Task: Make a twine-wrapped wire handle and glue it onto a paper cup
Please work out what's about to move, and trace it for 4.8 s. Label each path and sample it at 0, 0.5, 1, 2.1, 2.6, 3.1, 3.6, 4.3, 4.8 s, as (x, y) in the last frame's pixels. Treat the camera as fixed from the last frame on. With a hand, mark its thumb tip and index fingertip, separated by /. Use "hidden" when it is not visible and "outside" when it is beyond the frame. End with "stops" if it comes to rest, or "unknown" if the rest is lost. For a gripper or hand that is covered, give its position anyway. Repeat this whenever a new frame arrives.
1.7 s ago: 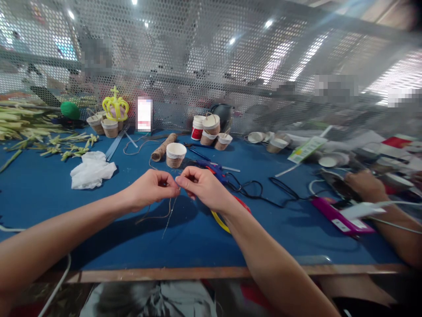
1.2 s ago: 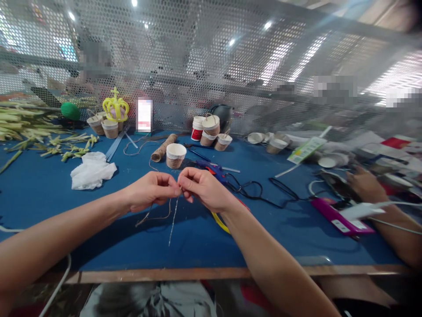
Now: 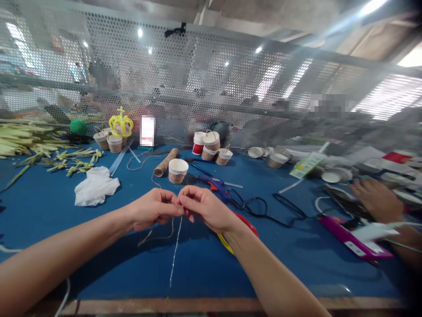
thin silver wire: (177, 243) (173, 226) (179, 234) (181, 245) (176, 239) (171, 231) (176, 233) (176, 238) (172, 224)

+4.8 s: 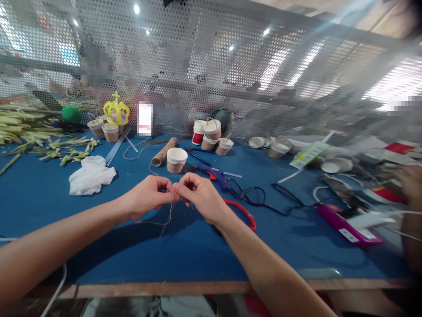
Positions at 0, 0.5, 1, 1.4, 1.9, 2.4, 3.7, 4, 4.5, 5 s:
thin silver wire: (170, 213) (172, 218) (174, 219) (173, 219) (173, 223) (169, 219) (173, 221) (170, 218) stops

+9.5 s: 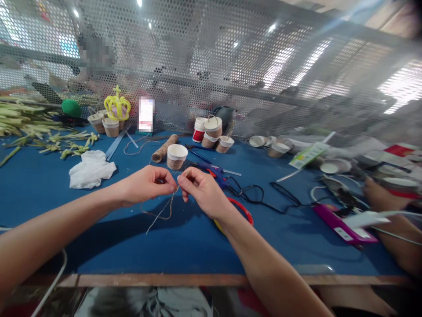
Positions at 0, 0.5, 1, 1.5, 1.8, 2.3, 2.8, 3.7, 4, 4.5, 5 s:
thin silver wire: (164, 208) (164, 206) (167, 205) (166, 205) (167, 208) (169, 209) (166, 209) (168, 209) (172, 213) (170, 210) (167, 215)
left hand: (178, 189)/(174, 191) (180, 190)/(171, 192) (177, 189)/(172, 193) (176, 188)/(171, 193) (179, 191)/(172, 194) (177, 191)/(172, 194) (177, 194)/(171, 195) (177, 194)/(172, 195) (180, 196)/(172, 196) (177, 193)/(172, 196) (182, 197)/(172, 196)

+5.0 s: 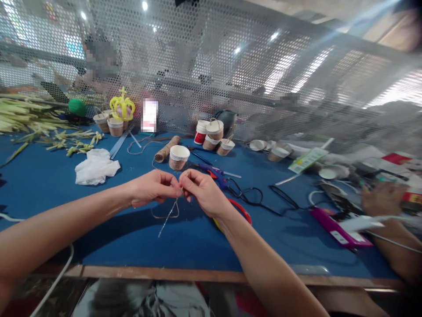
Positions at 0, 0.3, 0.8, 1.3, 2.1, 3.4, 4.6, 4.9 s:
thin silver wire: (171, 210) (171, 210) (173, 210) (171, 207) (174, 198) (166, 209) stops
left hand: (186, 194)/(176, 194) (182, 192)/(176, 194) (183, 193)/(176, 194) (182, 191)/(175, 192) (186, 183)/(178, 187) (175, 196)/(170, 198) stops
right hand: (178, 177)/(183, 186) (178, 176)/(184, 186) (177, 177)/(181, 185) (178, 176)/(184, 184) (181, 168)/(182, 175) (172, 181)/(179, 187) (174, 184)/(177, 189) (172, 183)/(179, 191)

